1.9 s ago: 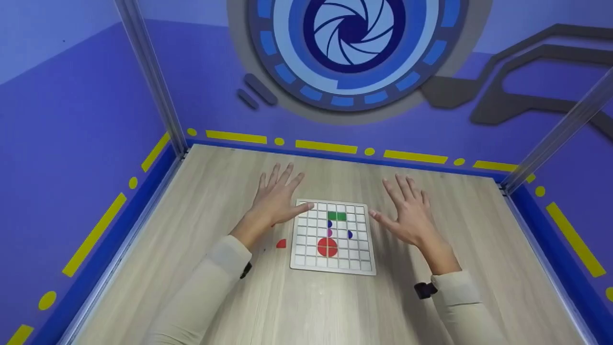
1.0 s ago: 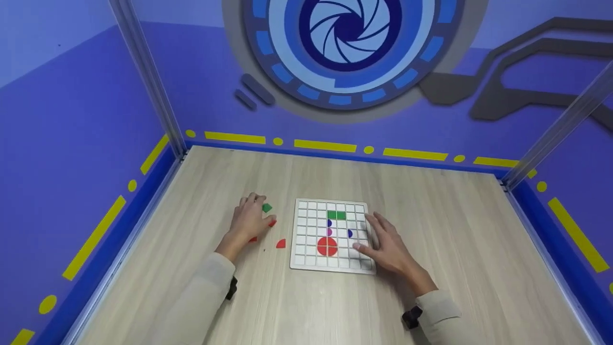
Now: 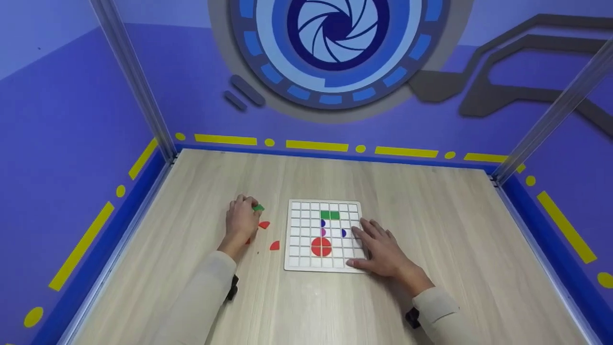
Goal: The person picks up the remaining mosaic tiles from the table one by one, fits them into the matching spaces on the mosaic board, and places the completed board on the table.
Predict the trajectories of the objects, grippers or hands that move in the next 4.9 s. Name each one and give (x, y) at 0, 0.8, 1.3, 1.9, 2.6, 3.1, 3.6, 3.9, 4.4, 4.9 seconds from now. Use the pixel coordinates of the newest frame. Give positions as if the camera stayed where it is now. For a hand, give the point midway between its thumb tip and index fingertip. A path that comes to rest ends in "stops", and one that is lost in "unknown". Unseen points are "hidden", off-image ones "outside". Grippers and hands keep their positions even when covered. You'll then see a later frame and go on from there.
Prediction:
green square tile: (259, 208) (260, 208) (270, 206) (322, 205) (344, 211) stops
left hand: (264, 211) (264, 212) (273, 207) (323, 205) (347, 211) (348, 214) (348, 215) (346, 216) (343, 215) (301, 209)

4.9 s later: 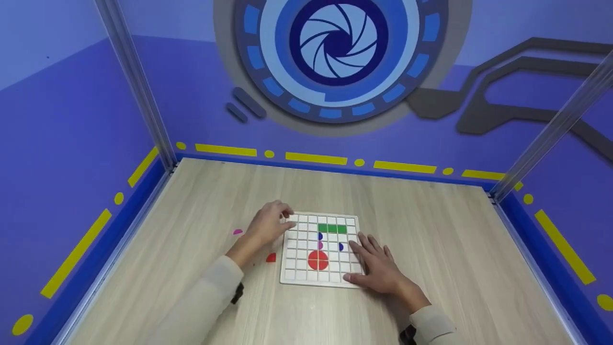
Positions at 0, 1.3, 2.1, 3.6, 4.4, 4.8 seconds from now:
left hand: (298, 221) (241, 234) stops

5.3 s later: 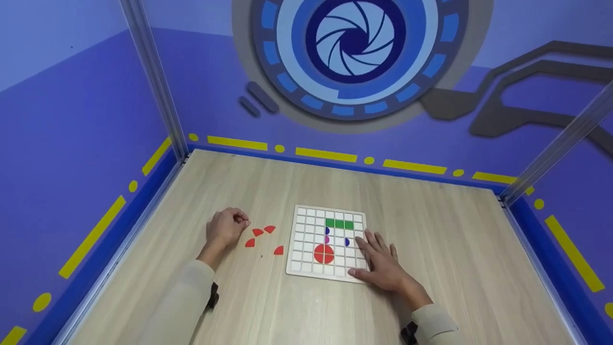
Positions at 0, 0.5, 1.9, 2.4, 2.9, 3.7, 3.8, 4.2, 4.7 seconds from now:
pink semicircle tile: (248, 222) hidden (312, 223) (323, 224) (337, 226) (347, 232) stops
left hand: (251, 225) (252, 223) (315, 220) (327, 223) (341, 223) (352, 231) stops

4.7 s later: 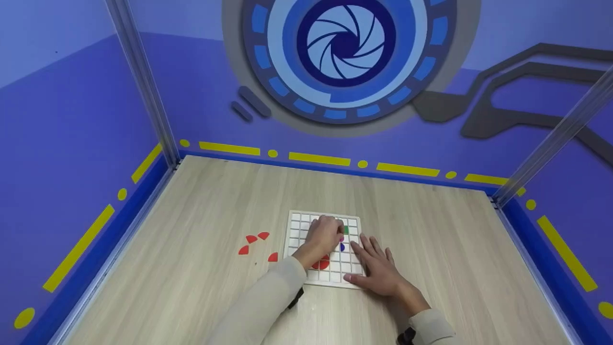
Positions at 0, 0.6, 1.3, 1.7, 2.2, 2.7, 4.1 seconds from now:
red quarter-circle tile: (263, 236) (263, 236) (263, 236) (263, 236) (264, 234) (264, 234) (318, 242)
left hand: (346, 237) (339, 232) (284, 227) (264, 230) (268, 237) (268, 238) (319, 243)

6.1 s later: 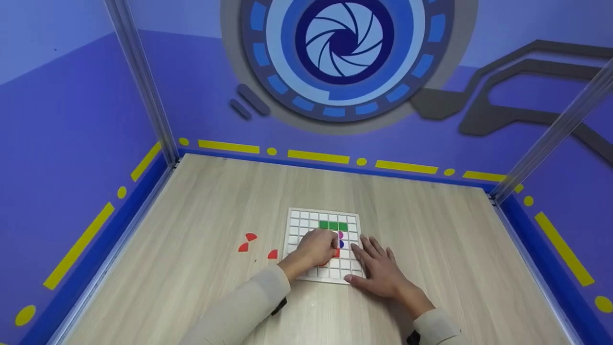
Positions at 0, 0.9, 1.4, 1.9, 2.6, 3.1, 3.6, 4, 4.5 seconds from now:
red quarter-circle tile: (251, 236) (251, 236) (251, 236) (252, 236) (253, 236) (253, 236) (256, 236) (274, 236) (305, 239)
left hand: (338, 254) (339, 253) (310, 241) (264, 234) (255, 238) (255, 238) (259, 238) (278, 238) (311, 240)

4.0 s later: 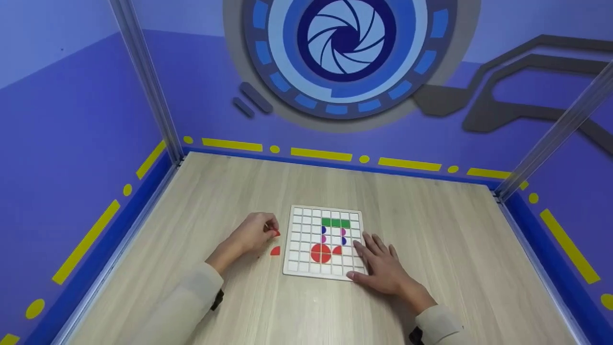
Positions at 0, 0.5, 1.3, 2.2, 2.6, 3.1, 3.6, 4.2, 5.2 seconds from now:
red quarter-circle tile: (277, 233) (308, 236) (344, 247) stops
left hand: (281, 235) (314, 237) (346, 245) (351, 249) (350, 250) (350, 250) (350, 250) (349, 250) (301, 237)

